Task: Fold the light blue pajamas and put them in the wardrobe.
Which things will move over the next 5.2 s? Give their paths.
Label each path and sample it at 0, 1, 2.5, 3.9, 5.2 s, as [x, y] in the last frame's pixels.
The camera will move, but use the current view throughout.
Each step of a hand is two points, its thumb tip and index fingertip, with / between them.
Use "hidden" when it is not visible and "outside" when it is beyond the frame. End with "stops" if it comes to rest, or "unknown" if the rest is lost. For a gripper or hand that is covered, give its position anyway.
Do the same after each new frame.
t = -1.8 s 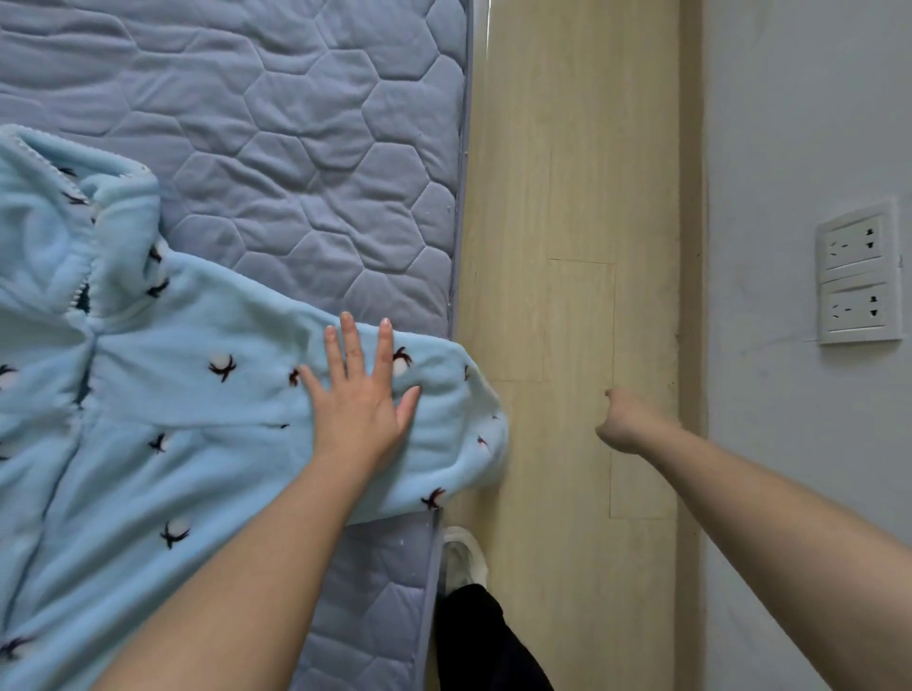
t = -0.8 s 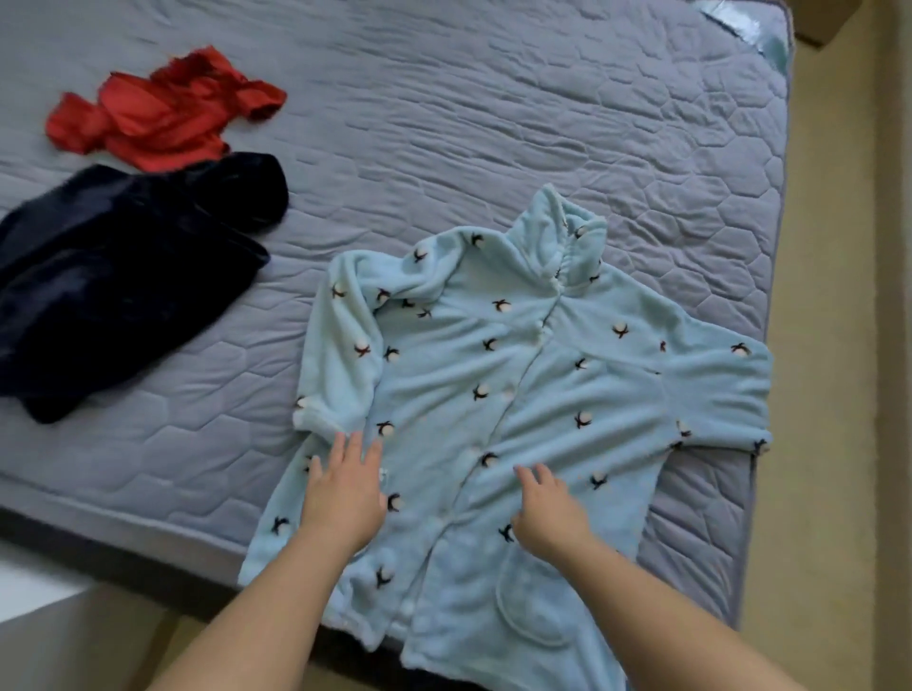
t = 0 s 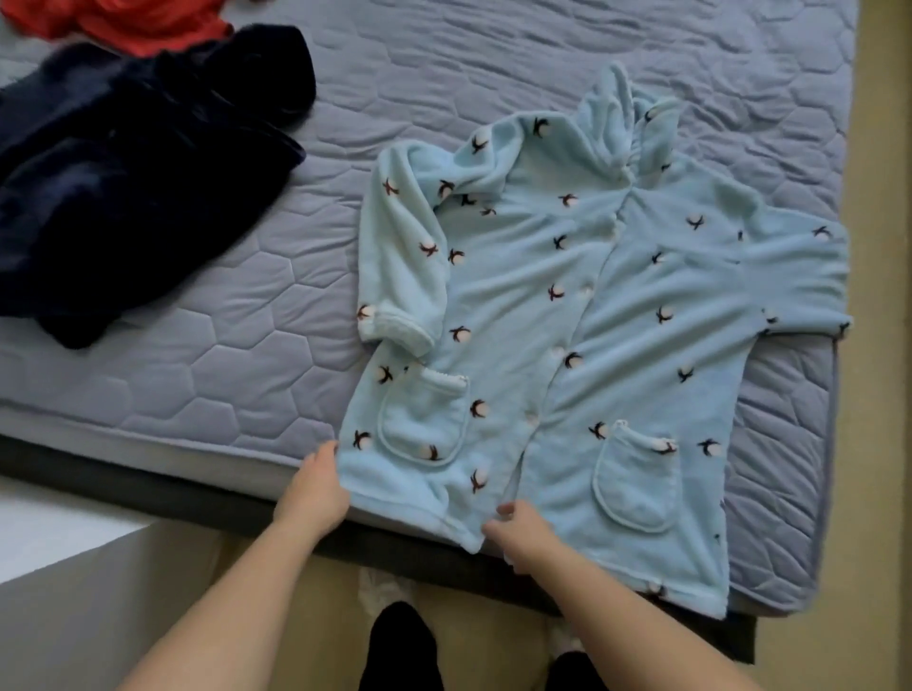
light blue fleece pajama top: [567, 335] [562, 362] [539, 297] [439, 195] [463, 198]
dark navy fleece garment: [135, 178] [135, 178] [135, 178] [138, 179] [88, 45]
left hand: [341, 476]/[339, 446] [303, 545]/[299, 508] [368, 284]/[370, 285] [183, 147]/[111, 94] [197, 141]/[189, 149]
right hand: [481, 523]/[492, 515] [512, 537]/[529, 528] [413, 204]/[425, 176] [291, 126]/[298, 85] [378, 189]/[359, 153]

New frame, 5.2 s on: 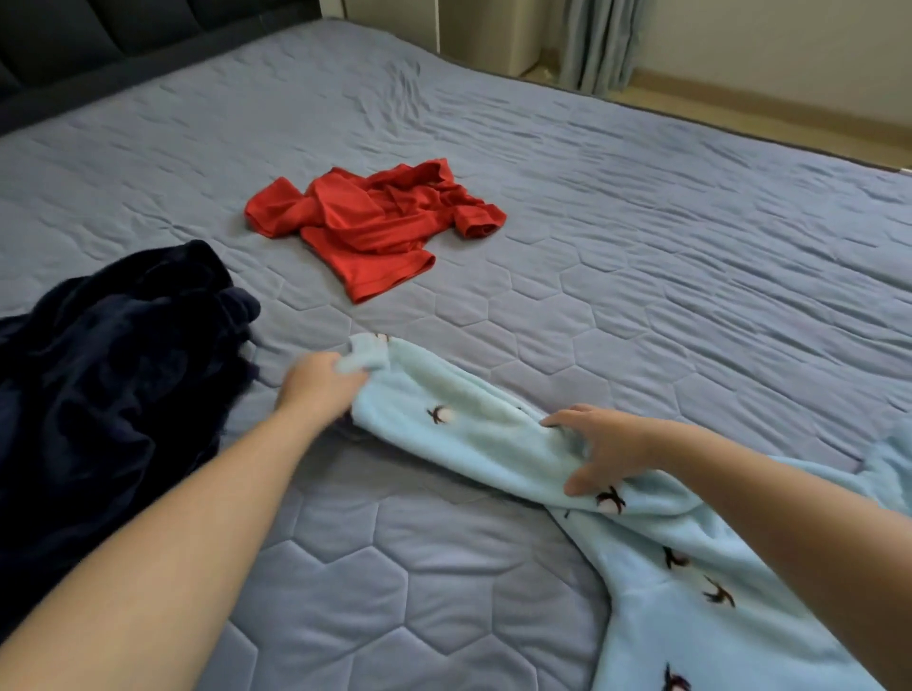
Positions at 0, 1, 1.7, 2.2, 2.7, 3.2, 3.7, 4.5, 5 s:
light blue fleece pajama top: [741, 598] [709, 539] [720, 564] [649, 519] [659, 521] [762, 617] outside stops
left hand: [357, 370]/[343, 370] [359, 324]/[351, 328] [333, 339]/[318, 359] [335, 349]/[305, 364] [345, 314]/[319, 309] [574, 445]/[565, 385] [590, 491]/[575, 421] outside/[671, 652] outside
right hand: [562, 488]/[539, 421] [613, 423]/[617, 447] [617, 408]/[639, 426] [540, 359]/[555, 377] [554, 356]/[573, 375] [687, 440]/[693, 441] [714, 485]/[718, 436] outside/[761, 670] outside

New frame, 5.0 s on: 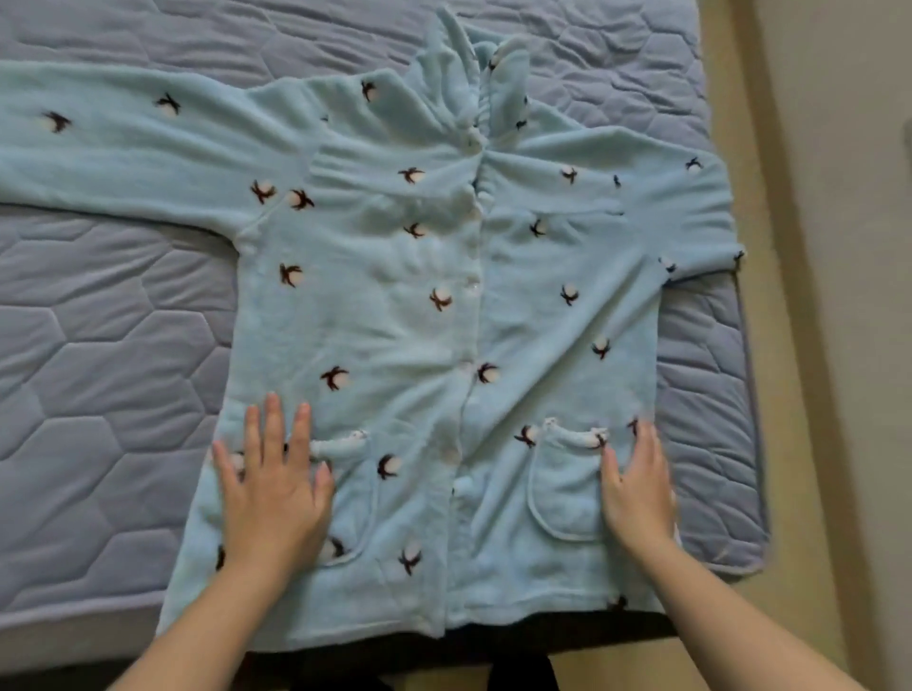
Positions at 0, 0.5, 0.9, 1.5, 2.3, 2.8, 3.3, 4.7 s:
light blue fleece pajama top: [463, 356] [446, 364] [459, 359] [493, 360] [493, 360] [493, 360] [363, 248] [500, 376]
left hand: [324, 463]/[297, 410] [523, 650]/[519, 575] [538, 593]/[546, 544] [564, 468]/[564, 431] [498, 354]/[485, 301] [4, 233]/outside outside [338, 279]/[345, 275]
right hand: [611, 445]/[641, 418] [677, 589]/[670, 593] [680, 597]/[669, 599] [703, 464]/[710, 464] [590, 341]/[616, 290] [233, 240]/[237, 182] [195, 256]/[200, 201] [420, 187]/[435, 160]

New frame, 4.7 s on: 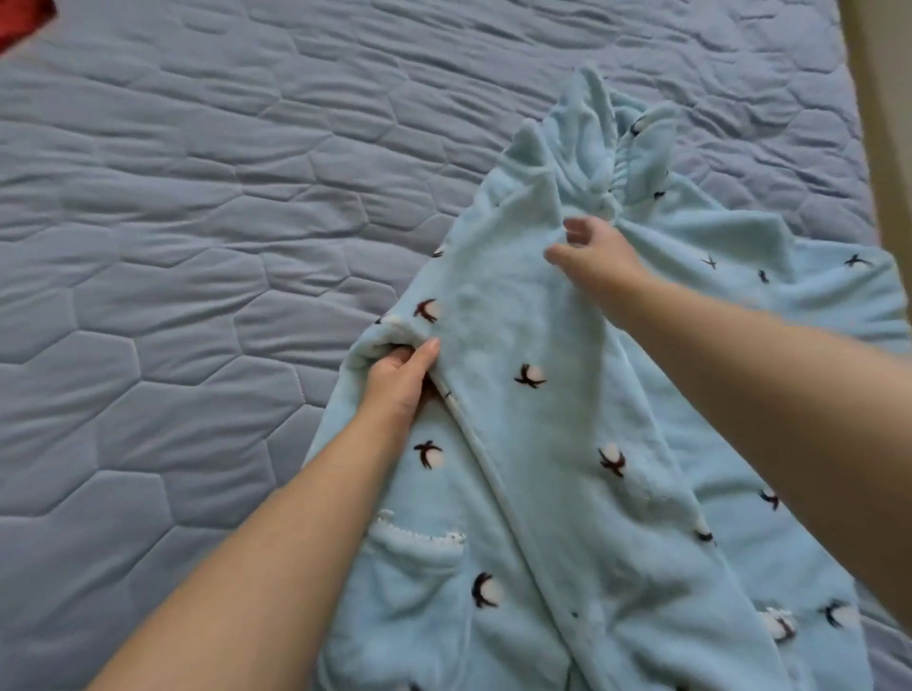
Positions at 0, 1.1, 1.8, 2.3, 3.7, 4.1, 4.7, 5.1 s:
light blue fleece pajama top: [598, 470] [566, 420] [601, 449] [601, 449] [796, 274] [889, 313] [575, 429] [582, 428]
left hand: [439, 340]/[447, 337] [337, 311]/[332, 321] [567, 646]/[506, 545] outside/[871, 372] outside outside [499, 596]/[434, 581] [758, 443]/[772, 443]
right hand: [544, 249]/[560, 221] [470, 345]/[463, 282] [809, 627]/[787, 538] outside outside outside [763, 462]/[730, 435] [770, 297]/[736, 259]

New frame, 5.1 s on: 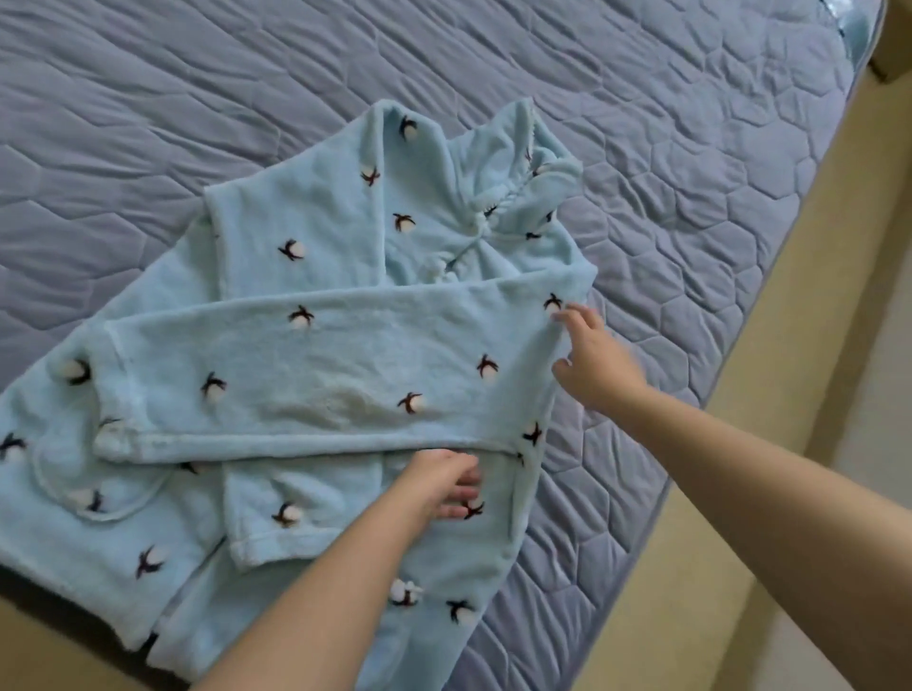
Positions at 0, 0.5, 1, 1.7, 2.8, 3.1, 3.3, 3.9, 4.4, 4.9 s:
light blue fleece pajama top: [342, 385] [367, 382] [366, 384] [347, 384] [353, 386] [340, 398] [317, 409] outside [45, 629] [327, 415]
left hand: [475, 462]/[479, 464] [546, 448]/[553, 455] [461, 443]/[471, 454] [190, 391]/[184, 406] [28, 455]/[16, 442] outside outside outside outside [69, 407]/[51, 362]
right hand: [559, 357]/[555, 316] [574, 295]/[588, 290] [524, 339]/[528, 291] [304, 400]/[312, 340] [386, 629]/[442, 607] outside outside outside outside [373, 647]/[442, 652]

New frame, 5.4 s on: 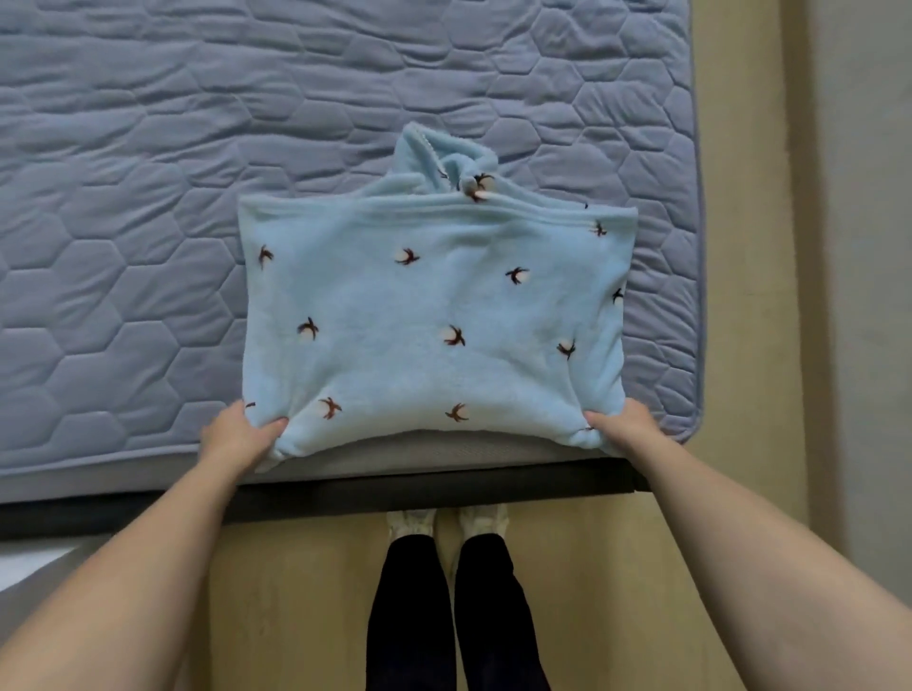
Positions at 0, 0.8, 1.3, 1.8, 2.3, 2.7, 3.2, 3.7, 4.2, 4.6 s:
light blue fleece pajama top: [442, 321] [442, 381] [444, 356] [444, 356] [441, 359] [440, 334] [441, 325] [438, 324] [444, 315] [444, 315]
left hand: [285, 421]/[263, 406] [365, 294]/[362, 267] [386, 223]/[379, 190] [379, 216]/[384, 206] [381, 259]/[368, 222] [370, 201]/[367, 180] [302, 195]/[259, 155] [279, 203]/[251, 213] [396, 262]/[376, 210] [357, 300]/[339, 260]
right hand: [581, 413]/[590, 408] [529, 295]/[529, 270] [502, 211]/[513, 224] [471, 178]/[473, 181] [479, 250]/[482, 209] [496, 200]/[512, 194] [568, 205]/[585, 170] [597, 199]/[616, 208] [498, 257]/[511, 207] [506, 304]/[510, 269]

